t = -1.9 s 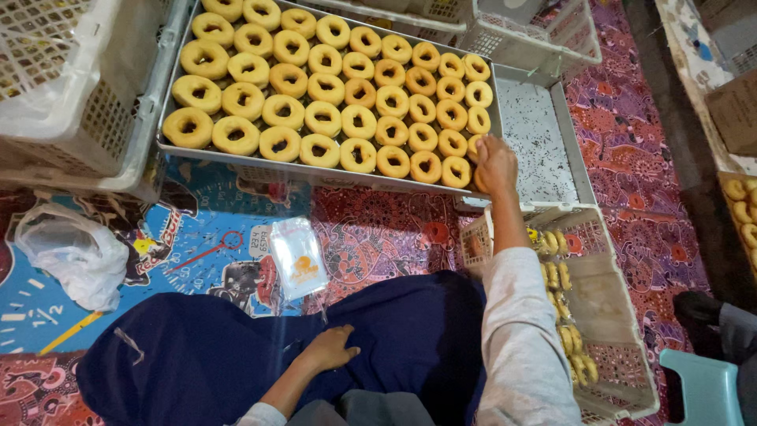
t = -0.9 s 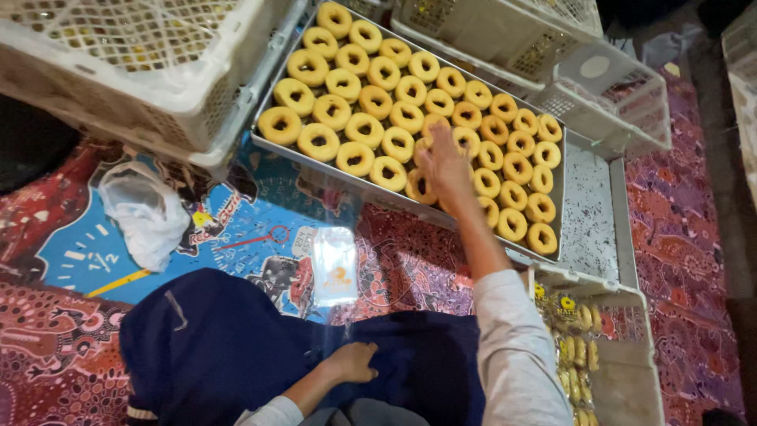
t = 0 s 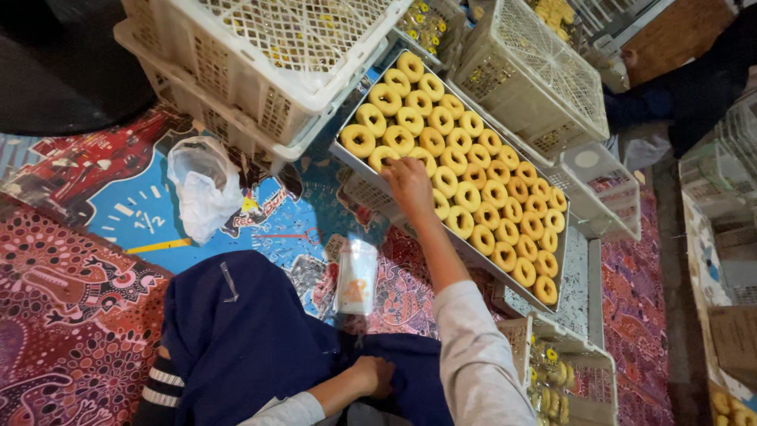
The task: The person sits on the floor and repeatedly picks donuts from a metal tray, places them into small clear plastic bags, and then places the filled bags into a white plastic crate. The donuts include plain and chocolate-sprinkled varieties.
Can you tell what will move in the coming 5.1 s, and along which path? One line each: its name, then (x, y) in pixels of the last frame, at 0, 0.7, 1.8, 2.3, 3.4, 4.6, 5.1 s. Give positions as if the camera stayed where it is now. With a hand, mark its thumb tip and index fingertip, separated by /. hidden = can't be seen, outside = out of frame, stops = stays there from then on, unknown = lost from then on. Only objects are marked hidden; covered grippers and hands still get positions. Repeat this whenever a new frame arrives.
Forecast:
left hand: (390, 390)/(386, 373) (387, 390)/(385, 375) (390, 393)/(387, 367) (375, 390)/(367, 364) (381, 394)/(373, 367) (363, 283)/(358, 273) (360, 260)/(361, 258)
right hand: (391, 174)/(394, 164) (374, 158)/(382, 150) (493, 303)/(521, 290) (534, 279)/(542, 279) (500, 287)/(530, 293) (421, 308)/(428, 292) (405, 307)/(406, 292)

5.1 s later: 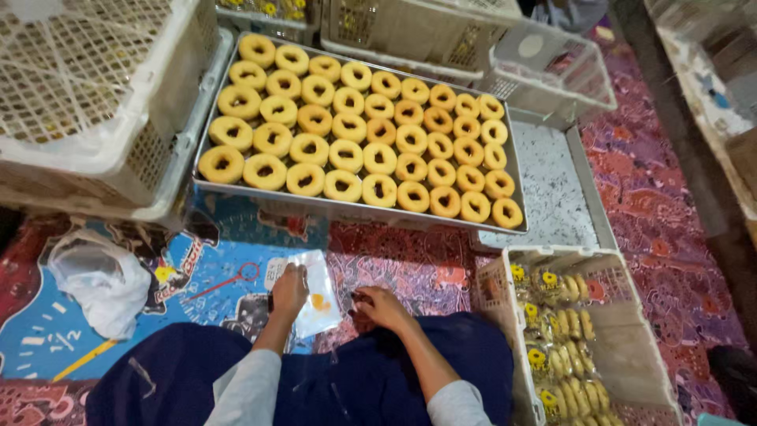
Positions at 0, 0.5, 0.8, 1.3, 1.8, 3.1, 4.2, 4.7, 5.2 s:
clear bag with yellow logo: hidden (335, 316) (323, 316) (328, 315) (319, 307) (318, 305) (297, 318) (281, 316) (269, 315)
left hand: (304, 277)/(304, 275) (330, 296)/(310, 273) (323, 299)/(323, 299) (324, 306)/(323, 302) (317, 299)/(313, 295) (311, 294)/(308, 284) (286, 304)/(291, 295) (264, 301)/(278, 301) (249, 302)/(262, 303)
right hand: (360, 306)/(358, 290) (337, 299)/(335, 295) (334, 307)/(335, 289) (339, 308)/(339, 304) (335, 322)/(337, 298) (315, 337)/(306, 321) (359, 325)/(357, 317) (330, 336)/(332, 300) (354, 310)/(353, 290)

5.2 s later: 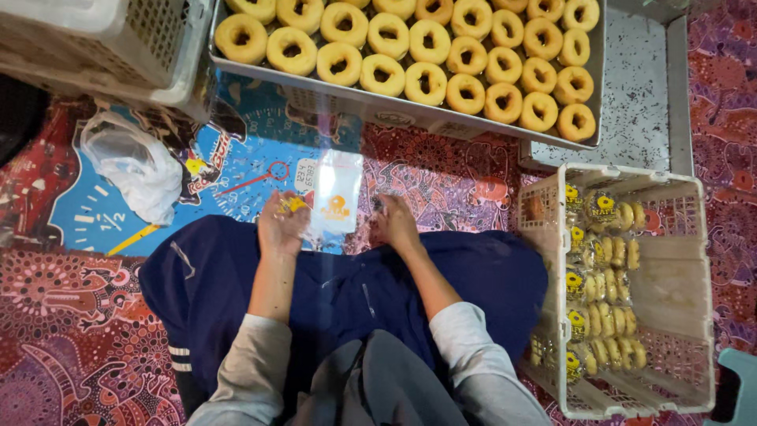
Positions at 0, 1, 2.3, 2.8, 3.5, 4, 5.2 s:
stack of clear plastic bags: (337, 192) (316, 195) (240, 176) (159, 199) (280, 171) (312, 196) (312, 196)
clear bag with yellow logo: (292, 209) (290, 208) (250, 231) (193, 241) (271, 213) (285, 192) (308, 183)
chocolate-sprinkled donut: (465, 93) (465, 93) (465, 93) (465, 93) (465, 93) (465, 93) (321, 192)
left hand: (272, 194)/(285, 196) (285, 193)/(285, 192) (240, 189)/(240, 188) (165, 205)/(167, 195) (268, 184)/(268, 182) (266, 175)/(282, 174) (298, 188)/(315, 160)
right hand: (378, 215)/(379, 195) (336, 196)/(354, 187) (360, 212)/(379, 190) (321, 243)/(324, 197) (317, 176)/(311, 167) (435, 105)/(452, 92) (318, 208)/(337, 174)

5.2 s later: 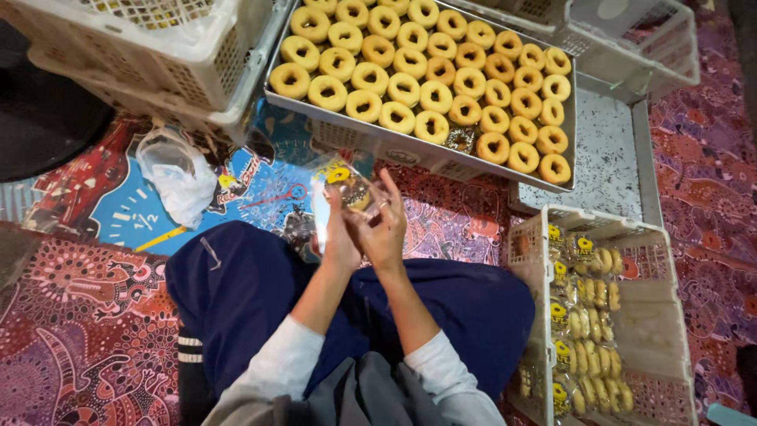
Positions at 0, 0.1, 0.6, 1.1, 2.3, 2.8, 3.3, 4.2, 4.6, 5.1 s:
stack of clear plastic bags: (324, 215) (324, 215) (324, 215) (324, 215) (324, 215) (342, 214) (333, 224) stops
clear bag with yellow logo: (344, 186) (344, 193) (245, 296) (256, 288) (324, 259) (390, 250) stops
chocolate-sprinkled donut: (354, 195) (348, 199) (234, 307) (250, 303) (324, 258) (390, 250) stops
clear bag with yellow logo: hidden hidden hidden hidden hidden hidden (372, 193) (310, 170) (325, 178) (264, 257)
chocolate-sprinkled donut: (397, 117) (397, 117) (397, 117) (397, 117) (397, 117) (397, 117) (397, 117) (404, 137) (337, 192) (279, 255)
left hand: (333, 192)/(346, 174) (362, 232)/(318, 195) (215, 290)/(224, 286) (225, 292)/(228, 285) (308, 257)/(304, 258) (345, 219)/(349, 214) (370, 213)/(371, 206) (283, 164)/(313, 158) (295, 174)/(326, 159) (271, 267)/(270, 261)
right hand: (348, 212)/(367, 183) (345, 216)/(361, 186) (249, 297)/(243, 287) (260, 262)/(256, 252) (335, 246)/(336, 240) (357, 208)/(362, 199) (373, 208)/(375, 186) (407, 143)/(425, 118) (340, 215)/(357, 177) (291, 264)/(288, 244)

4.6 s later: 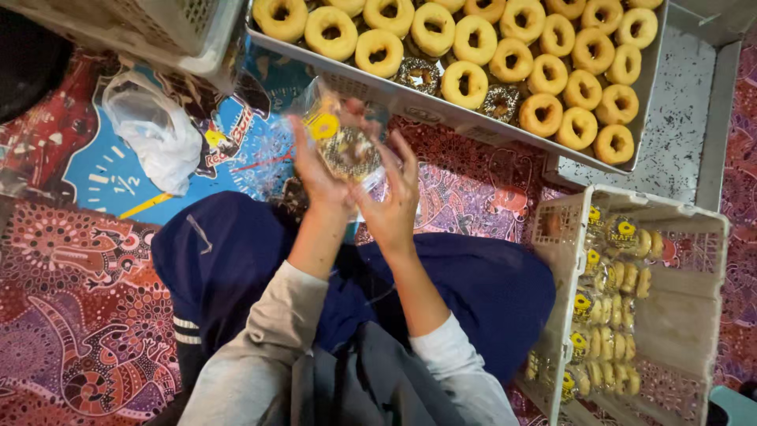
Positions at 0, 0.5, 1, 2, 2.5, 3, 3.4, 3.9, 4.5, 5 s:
clear bag with yellow logo: (336, 136) (261, 239) (248, 310) (234, 254) (391, 202) (394, 204) (396, 206) stops
chocolate-sprinkled donut: (350, 153) (278, 237) (250, 314) (233, 256) (393, 201) (395, 203) stops
clear bag with yellow logo: hidden hidden hidden hidden hidden (354, 173) (352, 153) (296, 128) (314, 133) (314, 137)
chocolate-sprinkled donut: (433, 30) (433, 30) (433, 30) (433, 30) (433, 30) (433, 30) (433, 30) (433, 30) (335, 143) (319, 150)
left hand: (299, 127)/(336, 107) (270, 248)/(270, 242) (237, 280)/(238, 268) (217, 282)/(225, 291) (349, 194)/(340, 178) (352, 177)/(341, 158) (356, 175)/(356, 171) (272, 107)/(281, 109) (250, 116)/(283, 95) (350, 215)/(331, 192)
right hand: (353, 182)/(375, 138) (294, 245)/(290, 221) (248, 289)/(220, 276) (281, 252)/(285, 253) (407, 193)/(406, 189) (354, 170)/(354, 163) (362, 175)/(359, 153) (405, 51)/(438, 22) (326, 179)/(352, 138) (325, 183)/(347, 138)

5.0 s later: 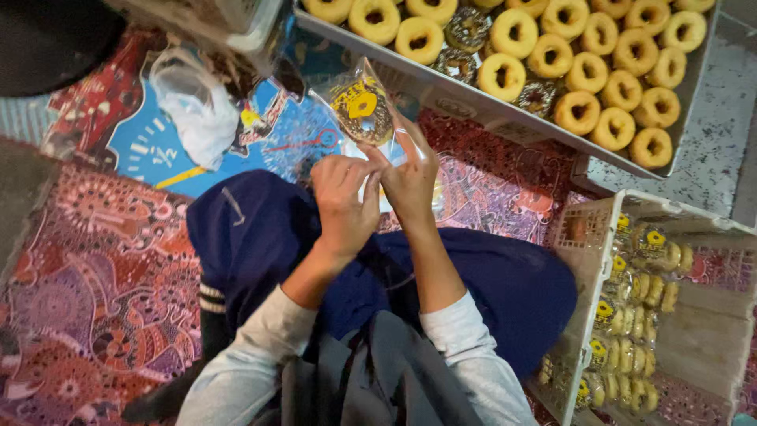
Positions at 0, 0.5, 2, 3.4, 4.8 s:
clear bag with yellow logo: hidden hidden hidden (429, 205) (641, 328)
chocolate-sprinkled donut: hidden hidden hidden (429, 205) (641, 328)
clear bag with yellow logo: (427, 194) (427, 194) (427, 194) (649, 331) hidden
chocolate-sprinkled donut: (426, 193) (426, 193) (426, 193) (650, 331) hidden
clear bag with yellow logo: (358, 106) (281, 259) (335, 220) hidden hidden
chocolate-sprinkled donut: (364, 117) (279, 273) (336, 220) hidden hidden
left hand: (385, 188)/(369, 163) (262, 234)/(269, 230) (318, 229)/(314, 231) (428, 227)/(450, 188) (339, 169)/(330, 160)
right hand: (364, 153)/(390, 110) (289, 242)/(294, 237) (355, 220)/(362, 212) (663, 336)/(670, 331) (647, 325)/(678, 317)

